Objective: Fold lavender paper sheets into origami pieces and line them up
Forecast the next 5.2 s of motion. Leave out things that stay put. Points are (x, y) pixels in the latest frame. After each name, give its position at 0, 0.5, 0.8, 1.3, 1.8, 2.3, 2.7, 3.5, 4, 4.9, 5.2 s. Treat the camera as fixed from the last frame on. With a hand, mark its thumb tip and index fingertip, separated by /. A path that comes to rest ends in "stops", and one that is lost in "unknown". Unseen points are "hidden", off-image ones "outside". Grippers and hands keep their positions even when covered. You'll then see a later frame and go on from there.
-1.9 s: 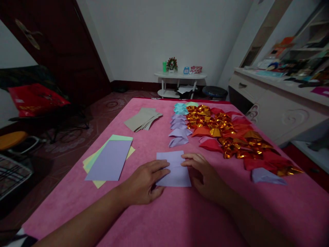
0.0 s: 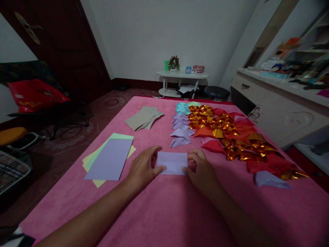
lavender paper sheet: (172, 163) (173, 158) (175, 142) (177, 144) (176, 144) (175, 145) (175, 145) (176, 146) (177, 146) (177, 147) (176, 149)
left hand: (164, 167)/(161, 148) (166, 163)/(166, 146) (166, 143)/(161, 132) (168, 146)/(168, 150) (168, 150)/(168, 144) (167, 148)/(167, 147) (167, 148)/(167, 150) (168, 148)/(167, 151) (169, 149)/(168, 152) (169, 150)/(165, 153) (168, 150)/(163, 151)
right hand: (186, 168)/(186, 161) (184, 159)/(187, 162) (188, 145)/(188, 142) (190, 145)/(189, 141) (185, 150)/(189, 146) (185, 150)/(183, 149) (187, 148)/(187, 150) (190, 146)/(190, 151) (190, 147)/(192, 150) (190, 146)/(192, 151) (188, 150)/(193, 157)

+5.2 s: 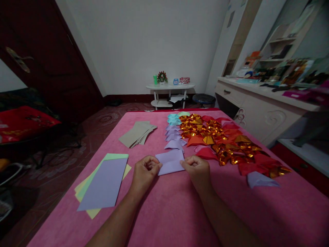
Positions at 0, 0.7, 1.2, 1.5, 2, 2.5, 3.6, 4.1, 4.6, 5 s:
lavender paper sheet: (170, 162) (171, 165) (172, 165) (175, 165) (171, 167) (169, 163) (168, 166) (169, 161) (178, 185) (178, 181)
left hand: (163, 165)/(158, 166) (165, 169)/(169, 168) (173, 172)/(173, 170) (167, 172)/(169, 170) (172, 180)/(171, 170) (172, 173)/(172, 174) (154, 161)/(156, 160) (173, 169)/(173, 175) (176, 185)/(172, 188) (172, 172)/(168, 177)
right hand: (182, 161)/(187, 167) (183, 166)/(182, 166) (183, 164)/(180, 163) (153, 179)/(157, 156) (180, 180)/(178, 161) (177, 171)/(173, 169) (182, 175)/(182, 180) (176, 185)/(174, 185) (182, 168)/(185, 171) (182, 167)/(187, 173)

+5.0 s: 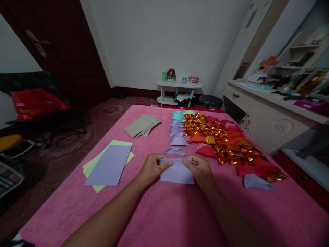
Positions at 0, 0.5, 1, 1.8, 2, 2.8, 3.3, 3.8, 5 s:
lavender paper sheet: (177, 172) (175, 164) (172, 162) (168, 156) (168, 158) (157, 185) (159, 185) (159, 185) (161, 182)
left hand: (173, 163)/(168, 167) (164, 155)/(161, 154) (167, 157)/(165, 149) (169, 159)/(169, 159) (169, 159)/(168, 160) (158, 187)/(173, 171) (157, 217)/(160, 197) (159, 205)/(164, 196) (162, 195)/(162, 199)
right hand: (183, 160)/(186, 166) (186, 159)/(186, 162) (185, 161)/(184, 164) (175, 171)/(174, 177) (176, 170)/(173, 173) (173, 189)/(167, 190) (180, 196)/(172, 193) (178, 192)/(175, 194) (177, 198)/(175, 202)

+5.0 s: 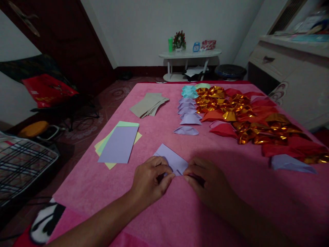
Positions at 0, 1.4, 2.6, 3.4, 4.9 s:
lavender paper sheet: (171, 161) (169, 161) (185, 148) (176, 179) (173, 173)
left hand: (172, 174)/(172, 177) (166, 175)/(171, 173) (178, 154)/(177, 162) (177, 164)/(176, 164) (168, 188)/(175, 179)
right hand: (189, 177)/(187, 181) (186, 174)/(184, 172) (179, 157)/(181, 152) (182, 166)/(183, 162) (189, 177)/(181, 181)

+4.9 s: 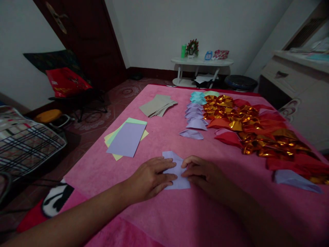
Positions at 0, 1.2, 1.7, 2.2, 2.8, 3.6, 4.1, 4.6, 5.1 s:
left hand: (169, 185)/(177, 178) (178, 200)/(181, 172) (175, 191)/(179, 174) (170, 194)/(175, 186) (168, 190)/(175, 188) (168, 195)/(178, 186) (168, 194)/(179, 186) (169, 189)/(178, 179) (178, 163)/(178, 158)
right hand: (191, 177)/(183, 181) (201, 185)/(182, 177) (190, 177)/(183, 179) (183, 172)/(184, 178) (182, 172)/(184, 176) (182, 171)/(184, 176) (182, 171)/(184, 176) (185, 174)/(179, 177) (178, 190)/(171, 186)

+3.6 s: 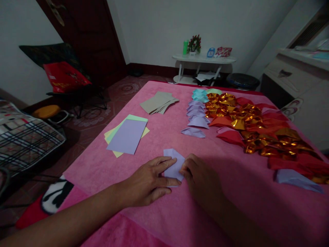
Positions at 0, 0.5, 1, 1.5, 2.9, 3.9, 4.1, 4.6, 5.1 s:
left hand: (170, 193)/(180, 184) (170, 192)/(181, 184) (171, 187)/(179, 177) (180, 161)/(180, 156) (164, 180)/(171, 171) (173, 193)/(179, 170) (165, 180)/(171, 171) (160, 167)/(167, 169) (172, 178)/(175, 176)
right hand: (184, 169)/(186, 174) (183, 169)/(185, 174) (186, 172)/(180, 175) (179, 188)/(172, 184) (192, 178)/(184, 169) (190, 182)/(180, 171) (191, 179)/(182, 174) (195, 179)/(184, 174) (191, 177)/(182, 174)

